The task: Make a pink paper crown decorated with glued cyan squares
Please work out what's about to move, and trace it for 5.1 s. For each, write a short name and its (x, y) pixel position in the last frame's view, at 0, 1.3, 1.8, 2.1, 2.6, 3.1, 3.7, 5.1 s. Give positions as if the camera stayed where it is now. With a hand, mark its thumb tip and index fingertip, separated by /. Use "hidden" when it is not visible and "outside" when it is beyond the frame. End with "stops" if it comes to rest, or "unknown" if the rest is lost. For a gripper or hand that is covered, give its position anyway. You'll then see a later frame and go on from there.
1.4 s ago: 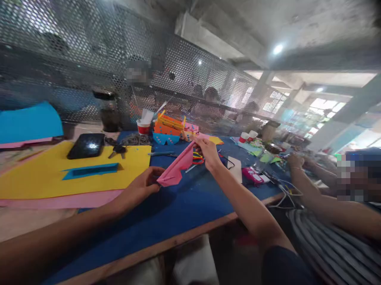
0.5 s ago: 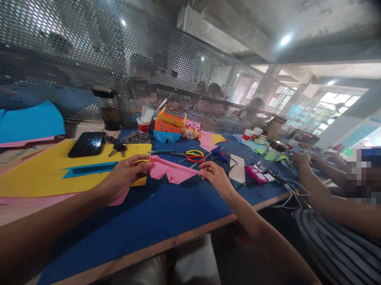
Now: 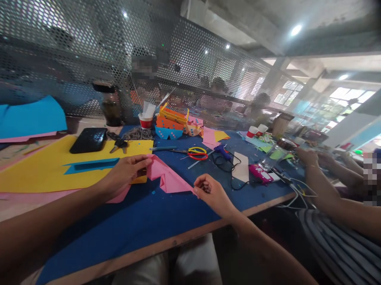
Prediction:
left hand: (155, 160)/(157, 159) (166, 198)/(181, 192) (166, 199)/(181, 193) (168, 200)/(180, 195) (169, 196)/(178, 199) (173, 191)/(177, 192) (172, 196)/(178, 195) (169, 201)/(181, 196)
right hand: (194, 188)/(195, 185) (194, 198)/(189, 194) (189, 204)/(185, 198) (190, 204)/(181, 203) (189, 205)/(185, 206) (186, 202)/(182, 199) (185, 201)/(182, 199) (183, 200)/(182, 198)

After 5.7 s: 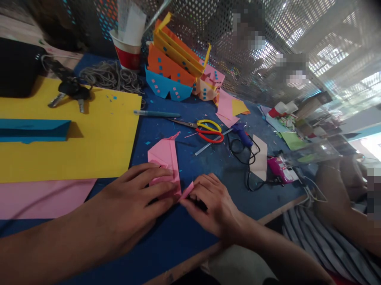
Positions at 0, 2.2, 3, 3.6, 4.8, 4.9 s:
left hand: (167, 211)/(182, 201) (159, 206)/(179, 198) (155, 200)/(178, 197) (157, 205)/(169, 205) (155, 194)/(178, 197) (153, 194)/(178, 196)
right hand: (183, 201)/(189, 204) (182, 194)/(180, 190) (183, 195)/(180, 189) (181, 196)/(180, 187) (178, 196)/(182, 187) (180, 193)/(182, 186)

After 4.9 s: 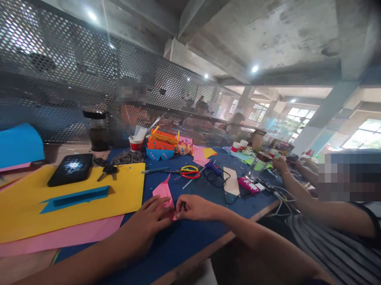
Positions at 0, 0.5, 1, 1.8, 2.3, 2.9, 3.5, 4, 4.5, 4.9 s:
scissors with red and yellow handles: (183, 171) (180, 172) (186, 165) (198, 189) (197, 193) (192, 196) (193, 198) (190, 199) (189, 199) (194, 198)
right hand: (177, 216)/(178, 212) (189, 172)/(187, 169) (195, 170)/(193, 164) (185, 194)/(186, 208) (183, 200)/(184, 214) (181, 203)/(182, 217) (181, 204)/(182, 222) (179, 206)/(180, 224) (176, 206)/(176, 225) (176, 206)/(175, 226)

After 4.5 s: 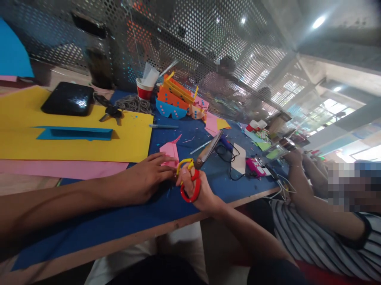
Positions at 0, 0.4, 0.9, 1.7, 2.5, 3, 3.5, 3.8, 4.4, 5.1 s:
folded pink paper crown piece: (170, 155) (170, 156) (170, 158) (171, 157) (171, 159) (170, 161) (169, 163) (169, 162) (169, 162) (170, 167)
scissors with red and yellow handles: (197, 165) (203, 166) (207, 164) (205, 162) (204, 130) (188, 129) (191, 130) stops
left hand: (159, 180)/(179, 180) (158, 180)/(178, 181) (159, 179)/(179, 179) (157, 180)/(179, 180) (157, 181)/(180, 180) (160, 191)/(176, 194) (152, 157)/(160, 158) (157, 147)/(159, 144) (159, 148)/(163, 140) (158, 151)/(161, 143)
right hand: (182, 169)/(179, 185) (183, 169)/(178, 186) (187, 168)/(181, 182) (189, 165)/(185, 180) (200, 135)/(207, 136) (193, 133)/(192, 128) (183, 151)/(183, 153) (177, 146)/(174, 145) (174, 146)/(166, 146) (172, 152)/(165, 149)

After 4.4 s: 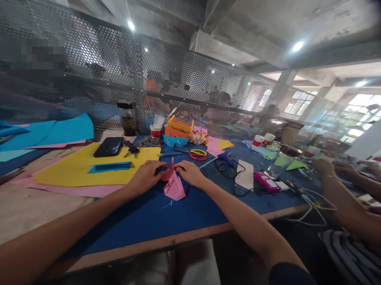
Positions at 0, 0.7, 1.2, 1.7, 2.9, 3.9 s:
folded pink paper crown piece: (173, 183) (173, 187) (172, 190) (159, 188) (174, 185) (173, 169)
left hand: (164, 171)/(168, 164) (163, 173)/(167, 167) (163, 173)/(165, 172) (165, 165)/(163, 164) (164, 170)/(163, 169) (160, 166)/(161, 162)
right hand: (177, 168)/(171, 169) (175, 173)/(169, 171) (174, 174)/(168, 172) (169, 172)/(167, 173) (171, 169)/(170, 176) (182, 157)/(184, 160)

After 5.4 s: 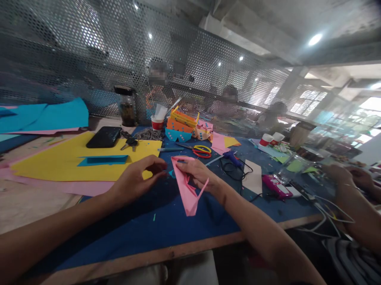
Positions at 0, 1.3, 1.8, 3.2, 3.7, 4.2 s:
folded pink paper crown piece: (187, 188) (178, 162) (176, 160) (170, 169) (170, 173) (155, 172)
left hand: (169, 174)/(168, 170) (163, 166)/(161, 168) (158, 158)/(155, 162) (167, 168)/(166, 169) (171, 172)/(169, 174) (169, 174)/(170, 175)
right hand: (178, 165)/(171, 161) (199, 145)/(195, 149) (200, 145)/(197, 148) (171, 170)/(172, 166) (174, 168)/(174, 171) (173, 169)/(176, 172)

